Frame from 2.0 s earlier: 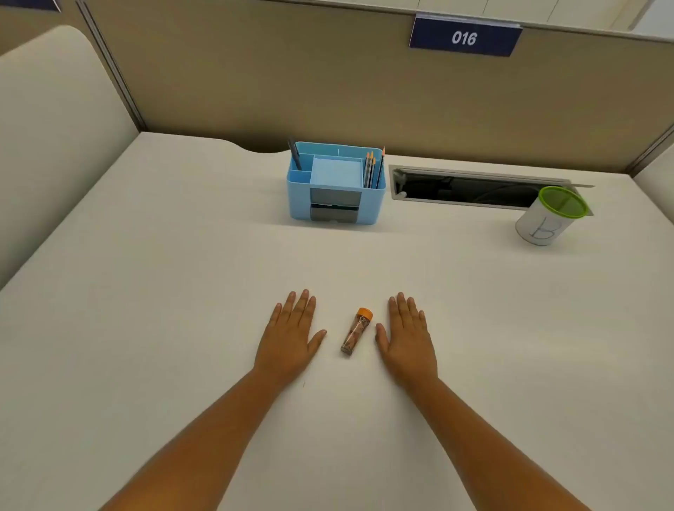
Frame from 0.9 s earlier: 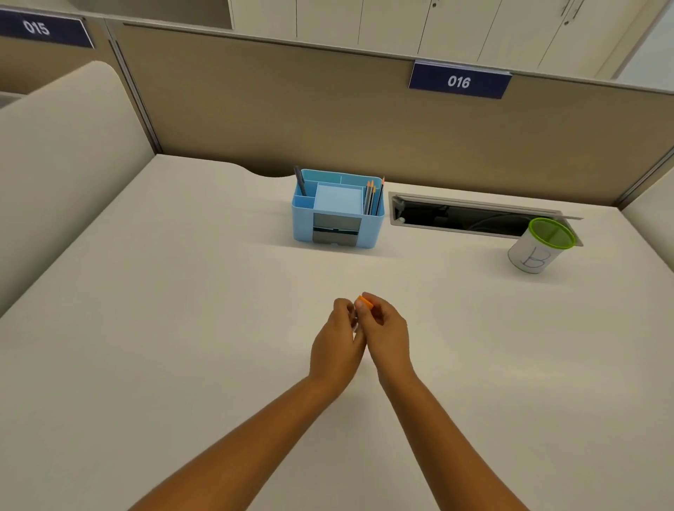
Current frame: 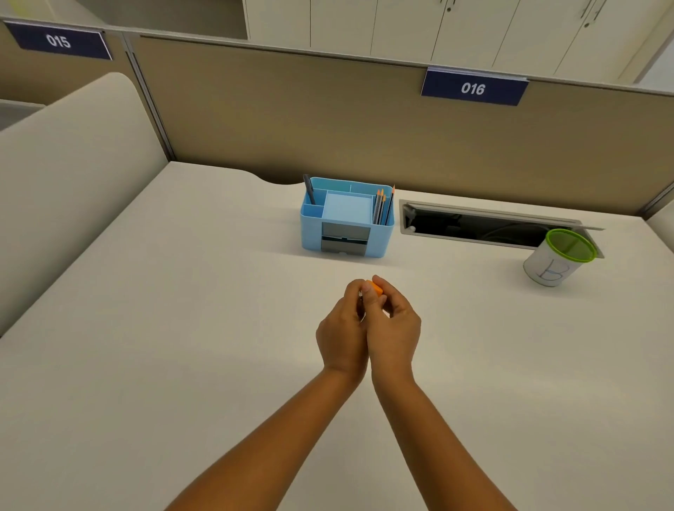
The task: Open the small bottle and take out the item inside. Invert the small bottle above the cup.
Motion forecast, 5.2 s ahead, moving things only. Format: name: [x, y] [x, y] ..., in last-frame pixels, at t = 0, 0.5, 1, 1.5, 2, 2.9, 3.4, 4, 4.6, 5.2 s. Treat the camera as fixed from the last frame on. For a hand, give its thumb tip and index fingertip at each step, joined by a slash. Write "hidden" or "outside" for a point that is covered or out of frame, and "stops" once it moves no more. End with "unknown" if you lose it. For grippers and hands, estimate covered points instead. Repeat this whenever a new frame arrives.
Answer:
small clear bottle: [362, 307] [369, 305] [367, 316] [351, 318] [352, 319] [359, 329] [365, 326] [427, 309] [583, 253] [616, 244]
orange bottle cap: [376, 289] [383, 289] [384, 335] [410, 335] [406, 343] hidden hidden hidden [412, 339] [412, 339]
small pencil shaving: hidden hidden hidden [377, 354] [377, 354] [378, 311] [369, 323] hidden hidden hidden
left hand: [376, 295]/[371, 295] [384, 300]/[375, 284] [377, 315]/[370, 301] [358, 320]/[356, 307] [360, 321]/[356, 305] [367, 334]/[364, 318] [376, 331]/[372, 314] [429, 324]/[419, 292] [384, 344]/[373, 337] [386, 341]/[386, 311]
right hand: [368, 285]/[373, 273] [380, 283]/[384, 271] [377, 333]/[385, 318] [408, 337]/[408, 325] [394, 344]/[401, 334] [373, 315]/[377, 317] [375, 306]/[372, 307] [431, 305]/[415, 303] [599, 252]/[590, 254] [613, 242]/[640, 245]

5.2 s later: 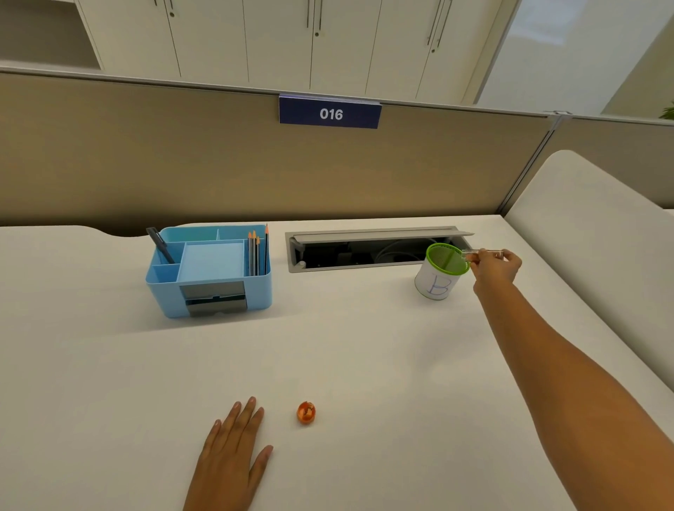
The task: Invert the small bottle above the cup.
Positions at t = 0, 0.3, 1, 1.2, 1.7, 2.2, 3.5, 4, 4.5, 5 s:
small clear bottle: [482, 254] [479, 254] [470, 236] [469, 236] [468, 236] [466, 234] [478, 218] [462, 241] [463, 241] [453, 252]
right hand: [479, 252]/[500, 251] [473, 253]/[495, 248] [469, 239]/[481, 221] [469, 239]/[479, 221] [467, 236]/[476, 218] [461, 233]/[469, 220] [468, 231]/[479, 216] [457, 250]/[463, 234] [459, 247]/[469, 231] [453, 256]/[462, 237]

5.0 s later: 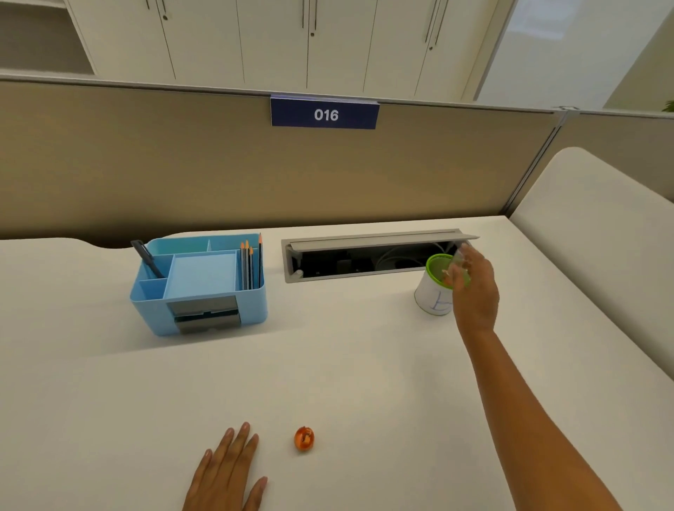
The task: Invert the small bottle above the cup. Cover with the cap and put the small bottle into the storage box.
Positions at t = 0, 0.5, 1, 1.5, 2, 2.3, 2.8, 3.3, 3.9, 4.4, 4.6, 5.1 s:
small clear bottle: [459, 259] [462, 254] [469, 253] [462, 244] [396, 289] [279, 388] [161, 490] [168, 479] [189, 477] [177, 468] [181, 465] [189, 459]
orange bottle cap: [303, 438] [303, 438] [303, 438] [303, 438] [303, 438] [303, 438] [303, 438] [300, 440] [200, 448] [197, 443] [196, 445] [207, 436]
left hand: [268, 458]/[264, 408] [267, 458]/[263, 406] [267, 457]/[264, 406] [266, 458]/[264, 409] [260, 452]/[234, 406] [246, 448]/[224, 406] [192, 478]/[186, 461] [192, 469]/[185, 445] [218, 465]/[208, 447] [202, 468]/[207, 421] [206, 465]/[214, 416] [220, 447]/[216, 430]
right hand: [459, 263]/[468, 244] [457, 261]/[464, 243] [466, 260]/[478, 243] [461, 247]/[475, 229] [403, 291]/[421, 279] [293, 393]/[296, 378] [208, 482]/[221, 471] [298, 436]/[298, 399] [188, 451]/[198, 437] [197, 438]/[198, 407] [196, 445]/[190, 407] [191, 430]/[212, 436]

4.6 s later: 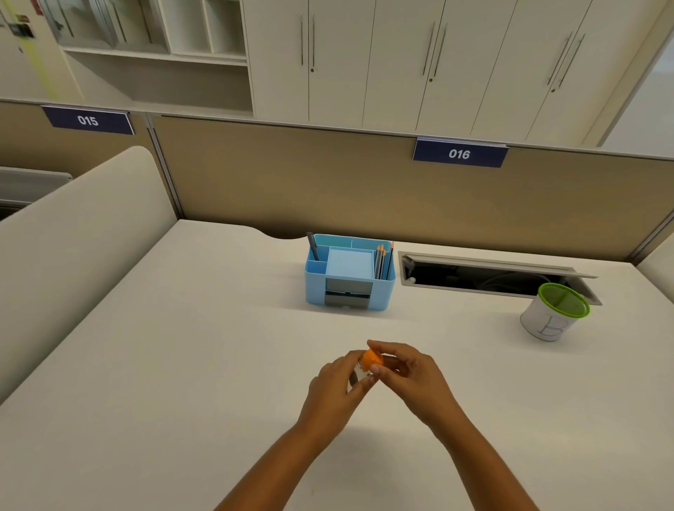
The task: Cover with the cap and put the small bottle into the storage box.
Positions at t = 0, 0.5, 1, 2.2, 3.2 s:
small clear bottle: [357, 372] [361, 371] [355, 375] [353, 298] [349, 271]
orange bottle cap: [370, 360] [375, 358] [368, 371] [376, 301] [368, 271]
left hand: [380, 372]/[374, 351] [382, 368]/[377, 359] [377, 378]/[370, 360] [349, 319]/[333, 294] [343, 288]/[330, 266]
right hand: [370, 361]/[366, 337] [367, 350]/[376, 361] [368, 357]/[365, 359] [380, 305]/[381, 298] [368, 274]/[372, 269]

